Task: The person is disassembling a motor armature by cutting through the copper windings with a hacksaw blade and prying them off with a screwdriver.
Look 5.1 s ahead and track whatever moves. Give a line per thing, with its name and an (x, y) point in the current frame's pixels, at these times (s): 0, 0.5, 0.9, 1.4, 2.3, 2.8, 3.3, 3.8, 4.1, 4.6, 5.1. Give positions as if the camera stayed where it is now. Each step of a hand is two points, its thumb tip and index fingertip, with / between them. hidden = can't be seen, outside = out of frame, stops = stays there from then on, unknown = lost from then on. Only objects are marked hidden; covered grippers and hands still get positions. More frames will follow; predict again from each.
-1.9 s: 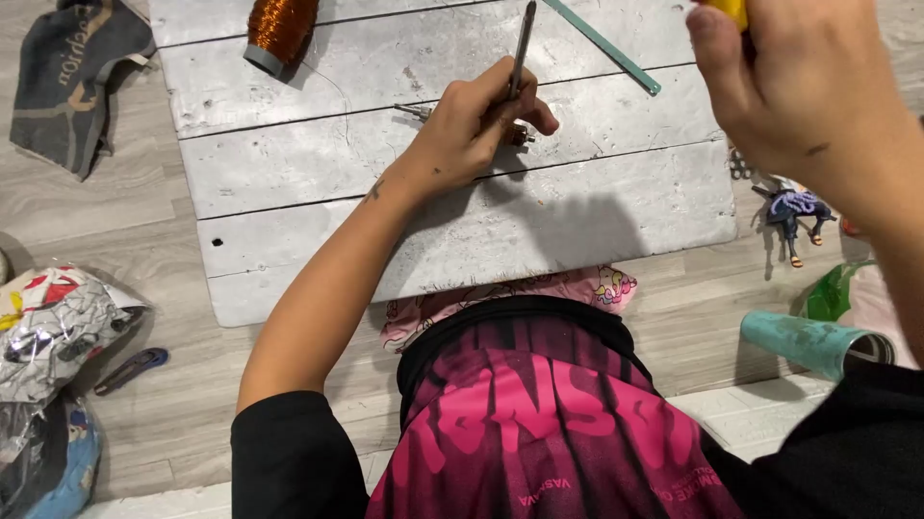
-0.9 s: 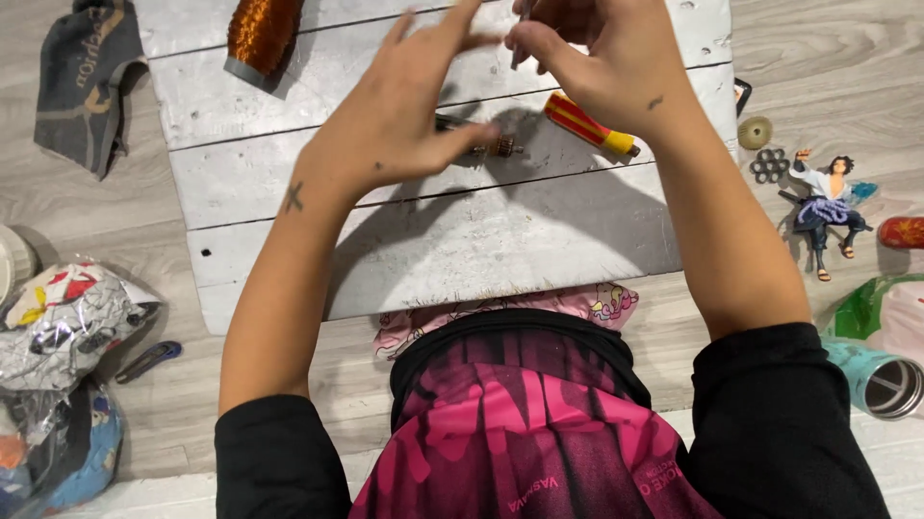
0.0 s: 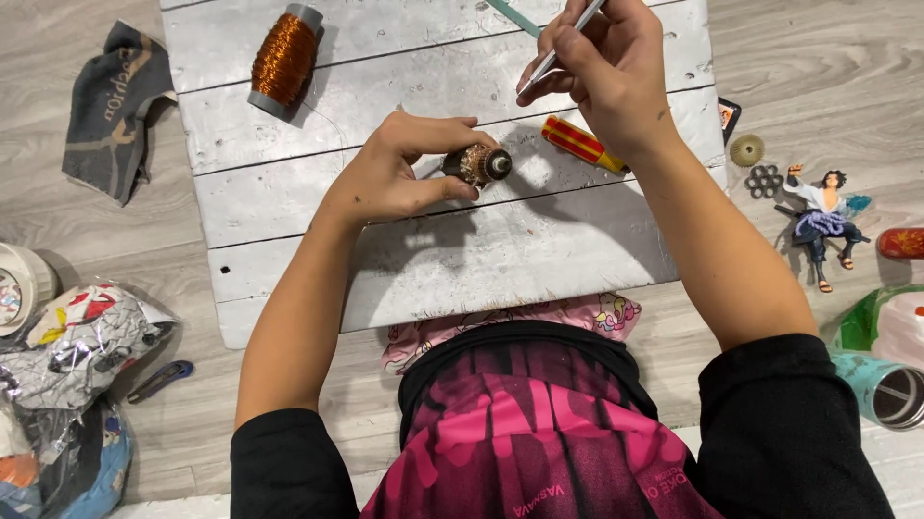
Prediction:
motor armature: (469, 164) (467, 156) (470, 158) (464, 153) (463, 170) (473, 153) (472, 152) (472, 149) (472, 148) (486, 144) (486, 140)
metal screwdriver shaft: (566, 40) (573, 46) (607, 68) (604, 63) (641, 84) (633, 68) (613, 70) (603, 66) (580, 69) (652, 98) (638, 128)
left hand: (476, 207)/(498, 150) (469, 196)/(492, 138) (470, 194)/(489, 170) (471, 183)/(482, 166) (474, 191)/(482, 181) (488, 165)/(498, 149) (484, 170)/(495, 150) (484, 167)/(492, 158) (484, 167)/(492, 158) (498, 164)/(506, 149) (505, 157)/(511, 145)
right hand: (560, 36)/(565, 24) (566, 48)/(581, 32) (561, 93)/(591, 71) (557, 97)/(591, 70) (555, 119)/(592, 95) (546, 98)/(581, 78) (549, 102)/(579, 83) (545, 95)/(574, 74) (549, 91)/(573, 68) (542, 104)/(583, 88) (532, 102)/(568, 94)

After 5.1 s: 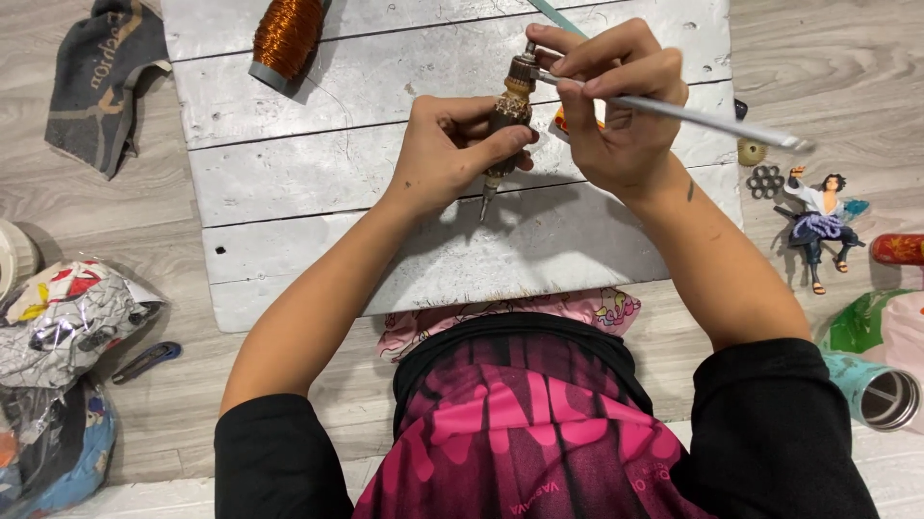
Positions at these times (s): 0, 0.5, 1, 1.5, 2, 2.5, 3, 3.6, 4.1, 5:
motor armature: (507, 124) (498, 125) (491, 117) (459, 111) (445, 114) (455, 141) (462, 140) (452, 134) (459, 120) (461, 127)
metal screwdriver shaft: (671, 112) (645, 103) (645, 139) (566, 90) (534, 92) (528, 103) (528, 126) (513, 121) (510, 114) (510, 107)
left hand: (524, 143)/(530, 131) (518, 139)/(519, 108) (515, 139)/(517, 99) (467, 105)/(489, 82) (428, 101)/(481, 84) (432, 100)/(487, 126) (452, 123)/(495, 129) (478, 130)/(483, 134) (482, 144)/(481, 135) (493, 142)/(486, 140)
right hand: (559, 83)/(601, 74) (538, 88)/(576, 86) (551, 116)/(562, 97) (599, 117)/(551, 87) (539, 115)/(531, 64) (534, 125)/(507, 80) (524, 134)/(497, 112) (523, 126)/(493, 105) (525, 120)/(498, 95) (521, 115)/(496, 90)

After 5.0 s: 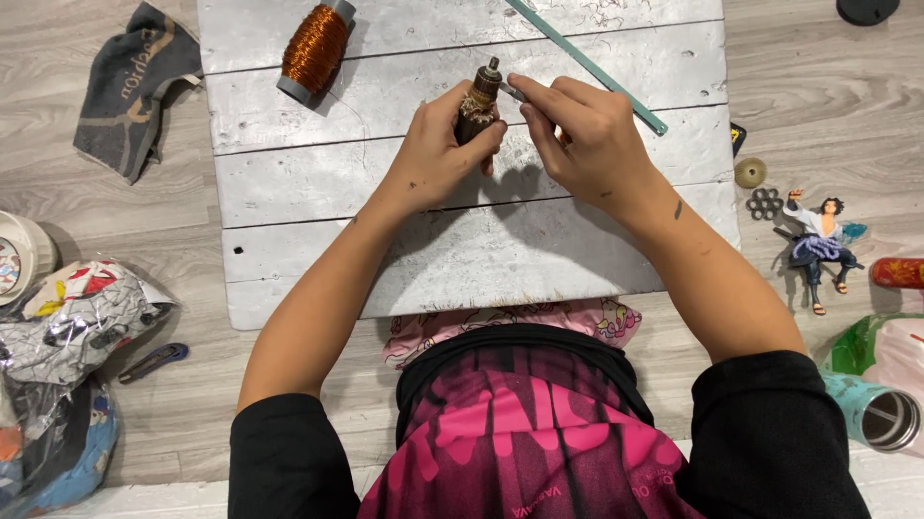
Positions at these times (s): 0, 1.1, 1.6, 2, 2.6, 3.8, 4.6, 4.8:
motor armature: (475, 115) (480, 128) (486, 134) (487, 140) (493, 141) (483, 125) stops
metal screwdriver shaft: (520, 97) (517, 105) (523, 120) (525, 123) (563, 77) (633, 48) (584, 76) (583, 78)
left hand: (503, 130)/(497, 129) (500, 148)/(492, 130) (495, 154)/(489, 141) (506, 165)/(497, 159) (483, 149)/(505, 110) (467, 148)/(469, 108) (470, 152)/(467, 100) (462, 163)/(467, 99)
right hand: (529, 106)/(508, 80) (538, 112)/(536, 94) (540, 120)/(542, 110) (537, 120)/(535, 111) (569, 80)/(545, 50) (601, 54)/(553, 79) (531, 99)/(529, 95) (532, 99)/(537, 82)

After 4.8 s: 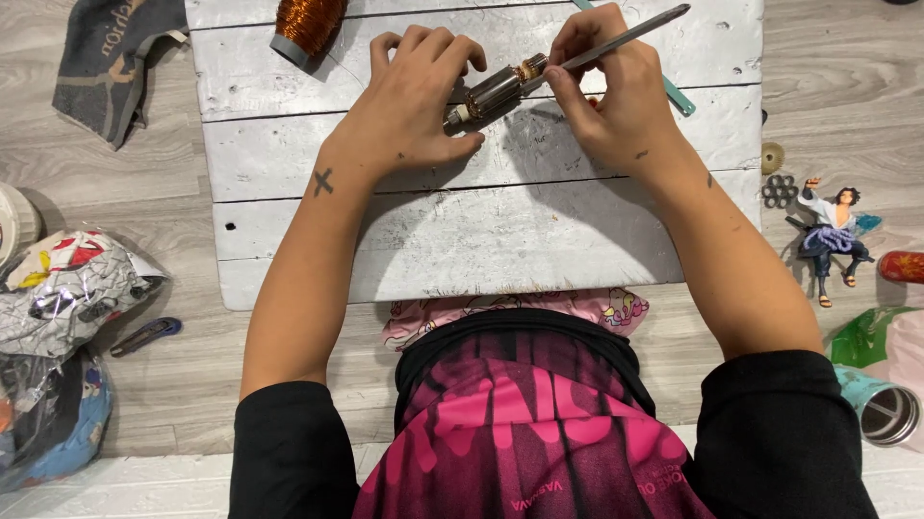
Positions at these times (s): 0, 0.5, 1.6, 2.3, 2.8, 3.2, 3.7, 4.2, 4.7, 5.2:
motor armature: (494, 94) (494, 99) (493, 99) (509, 93) (523, 89) (522, 85) (517, 94) (506, 100) stops
metal screwdriver shaft: (606, 46) (603, 55) (574, 53) (546, 41) (525, 32) (536, 54) (530, 39) (527, 49) (534, 45) (539, 38)
red and yellow screwdriver handle: hidden hidden hidden hidden hidden (618, 120) (631, 109) outside outside outside
left hand: (469, 137)/(477, 67) (484, 136)/(477, 75) (508, 101)/(491, 78) (568, 2)/outside (545, 43)/(567, 11) (544, 68)/(561, 56) (545, 63)/(553, 50) stops
right hand: (549, 68)/(556, 49) (559, 61)/(561, 49) (547, 66)/(545, 62) (521, 56)/(521, 66) (533, 86)/(544, 61) (628, 157)/(643, 112) (664, 138)/(668, 112) (674, 82)/(679, 55) outside (643, 8)/(695, 9)

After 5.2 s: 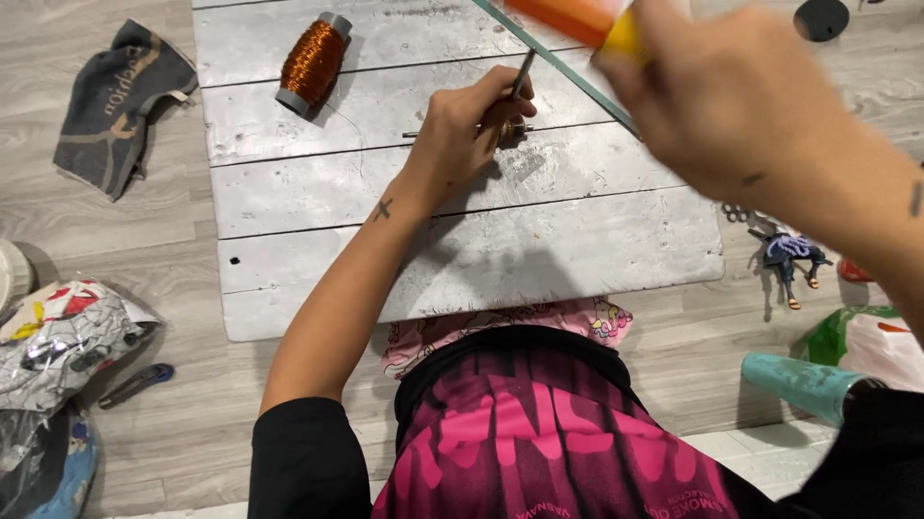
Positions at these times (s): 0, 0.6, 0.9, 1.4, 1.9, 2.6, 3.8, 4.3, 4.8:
motor armature: (498, 134) (495, 131) (493, 136) (494, 132) (494, 128) (496, 119) (494, 101) (492, 106) (499, 104)
metal screwdriver shaft: (520, 81) (513, 76) (515, 79) (510, 71) (503, 76) (504, 80) (495, 40) (509, 44) (534, 78)
red and yellow screwdriver handle: (580, 20) (720, 7) (705, 3) (628, 6) (654, 56) (657, 157) stops
left hand: (526, 108)/(533, 90) (523, 107)/(527, 92) (525, 108)/(524, 99) (520, 106)/(523, 92) (516, 103)/(518, 89) (506, 107)/(521, 98) (519, 78)/(521, 80) (514, 101)/(523, 90) (516, 108)/(530, 88)
right hand: (608, 55)/(651, 56) outside/(709, 63) outside/(706, 30) (634, 27)/(654, 33) (671, 96)/(707, 104) (740, 246)/(739, 233) (675, 226)/(687, 198) (671, 228)/(681, 200) (658, 216)/(677, 205)

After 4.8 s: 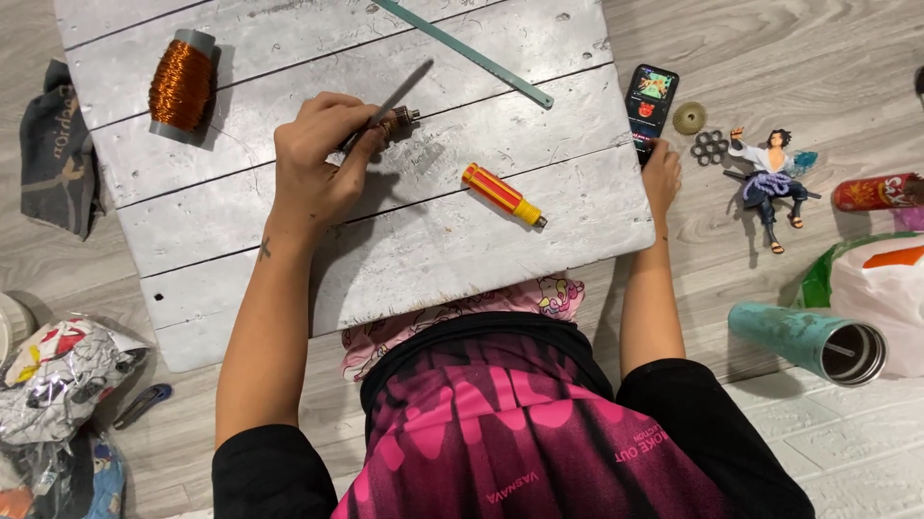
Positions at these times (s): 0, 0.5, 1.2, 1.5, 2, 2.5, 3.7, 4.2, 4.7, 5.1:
metal screwdriver shaft: (393, 101) (320, 112) (414, 305) (415, 274) (415, 203) (376, 101) hidden hidden hidden hidden
low white plank table: (354, 133) (354, 133) (356, 127) (359, 103) (350, 82) (318, 68) hidden hidden hidden (191, 34)
left hand: (385, 136)/(391, 115) (367, 118)/(371, 122) (445, 275)/(445, 276) (444, 244)/(447, 238) (445, 171)/(448, 162) (419, 95)/(423, 87) unknown
right hand: (630, 159)/(650, 142) (625, 159)/(653, 141) (631, 164)/(650, 146) (622, 164)/(641, 142) (617, 178)/(639, 144) (621, 178)/(638, 144) (626, 171)/(645, 151) (583, 183)/(580, 171) (368, 108)/(350, 125) (405, 155)/(401, 123)

